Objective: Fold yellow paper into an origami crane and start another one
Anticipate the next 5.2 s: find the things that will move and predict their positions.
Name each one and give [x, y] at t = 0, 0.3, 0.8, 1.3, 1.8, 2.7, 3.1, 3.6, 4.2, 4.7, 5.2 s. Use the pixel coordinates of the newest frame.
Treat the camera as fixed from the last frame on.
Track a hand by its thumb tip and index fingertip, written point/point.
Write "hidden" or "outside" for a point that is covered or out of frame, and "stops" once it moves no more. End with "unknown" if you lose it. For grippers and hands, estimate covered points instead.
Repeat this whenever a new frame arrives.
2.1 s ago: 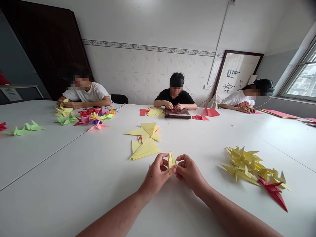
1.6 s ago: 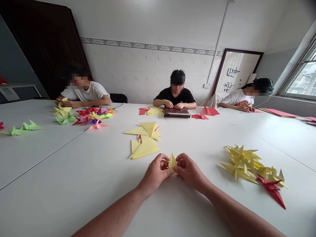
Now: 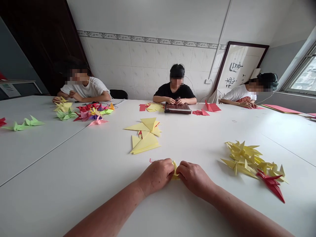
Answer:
yellow origami crane: [175, 170] [176, 173] [175, 173] [175, 175] [175, 174] [181, 182] [178, 184] [178, 184] [179, 182] stops
left hand: [168, 172]/[166, 178] [169, 172]/[167, 181] [163, 194]/[173, 185] [164, 183]/[166, 190] [171, 179]/[170, 174] [171, 173]/[177, 180] [166, 182]/[170, 190] [175, 185]/[178, 187] [173, 181]/[174, 187] [169, 178]/[170, 186] [169, 176]/[168, 182]
right hand: [183, 173]/[181, 178] [185, 177]/[183, 183] [185, 189]/[179, 189] [187, 190]/[178, 187] [186, 179]/[178, 184] [186, 176]/[183, 183] [191, 185]/[180, 189] [183, 186]/[180, 191] [187, 179]/[183, 185] [186, 178]/[188, 188] [187, 174]/[191, 181]

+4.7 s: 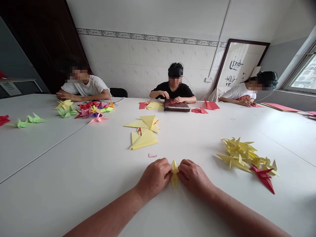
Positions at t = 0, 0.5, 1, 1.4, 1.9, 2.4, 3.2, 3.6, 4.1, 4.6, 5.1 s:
yellow origami crane: [174, 174] [174, 174] [174, 173] [175, 175] [175, 174] [176, 177] [177, 175] [175, 170] [169, 165] [170, 170] [170, 173]
left hand: [166, 171]/[167, 178] [166, 170]/[165, 174] [166, 170]/[166, 172] [170, 170]/[173, 175] [177, 179]/[177, 171] [177, 188]/[178, 165] [177, 172]/[178, 169] [173, 160]/[165, 169] [165, 158]/[163, 165] [168, 165]/[170, 167] [170, 166]/[166, 169]
right hand: [182, 172]/[183, 180] [183, 168]/[186, 173] [182, 169]/[184, 173] [181, 170]/[181, 175] [187, 179]/[178, 173] [189, 181]/[179, 177] [183, 175]/[175, 172] [182, 175]/[177, 180] [166, 162]/[167, 167] [172, 169]/[179, 173] [176, 172]/[181, 177]

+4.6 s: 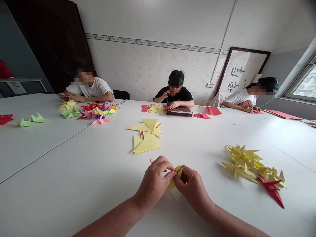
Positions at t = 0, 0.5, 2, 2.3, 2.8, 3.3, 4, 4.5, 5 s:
yellow origami crane: [174, 177] [174, 180] [178, 177] [178, 181] [179, 184] [179, 185] stops
right hand: [176, 176]/[183, 182] [180, 180]/[186, 186] [183, 176]/[183, 188] [183, 177]/[180, 183] [180, 174]/[183, 183] stops

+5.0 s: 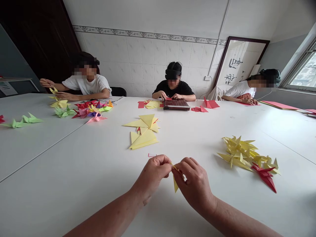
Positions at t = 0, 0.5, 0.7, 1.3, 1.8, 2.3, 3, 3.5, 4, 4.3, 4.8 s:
yellow origami crane: [175, 178] [176, 179] [176, 179] [175, 180] [175, 180] [176, 180] [176, 182] [176, 184] [180, 182] [182, 186] [179, 186]
left hand: [169, 169]/[168, 172] [169, 167]/[167, 171] [170, 168]/[166, 171] [170, 171]/[165, 174] [170, 171]/[167, 173] [172, 169]/[169, 172] [170, 170]/[167, 172] [171, 170]/[167, 174] [174, 169]/[179, 164] [175, 169]/[178, 168] [173, 168]/[179, 168]
right hand: [177, 167]/[177, 176] [177, 166]/[177, 175] [177, 167]/[176, 175] [177, 168]/[175, 177] [176, 168]/[175, 177] [177, 167]/[177, 176] [176, 168]/[176, 176] [177, 169]/[176, 176] [177, 166]/[187, 176] [176, 167]/[185, 180] [178, 169]/[184, 181]

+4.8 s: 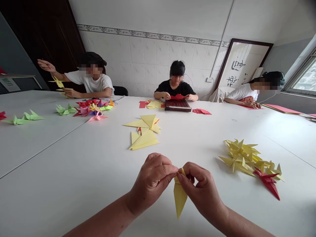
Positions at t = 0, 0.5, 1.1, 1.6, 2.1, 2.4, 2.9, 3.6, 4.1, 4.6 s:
yellow origami crane: [180, 191] [183, 193] [182, 178] [177, 178] [171, 174] [173, 174] [198, 150] hidden hidden hidden
left hand: [175, 172]/[181, 172] [173, 171]/[173, 179] [171, 163]/[170, 160] [179, 171]/[170, 171] [175, 166]/[165, 170] [175, 165]/[167, 169] [172, 165]/[169, 167] [173, 167]/[170, 169] stops
right hand: [179, 173]/[186, 186] [182, 173]/[188, 187] [182, 165]/[184, 173] [178, 168]/[180, 172] [178, 169]/[177, 171] [182, 167]/[183, 172] [207, 145]/[207, 150] [253, 137]/[255, 135] [248, 149]/[241, 143] [240, 147]/[239, 150]

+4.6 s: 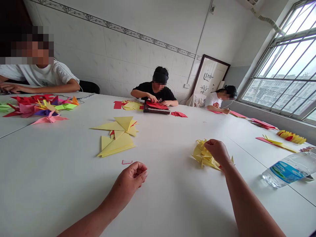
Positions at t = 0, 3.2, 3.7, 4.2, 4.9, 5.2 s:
creased yellow paper square: [118, 145] [124, 141] [140, 155] [139, 154] [142, 155] [147, 164]
left hand: [149, 172]/[147, 175] [110, 147]/[112, 148] [126, 158]/[124, 159] [127, 156]/[126, 155] [133, 153]/[136, 151] [139, 160]/[142, 155]

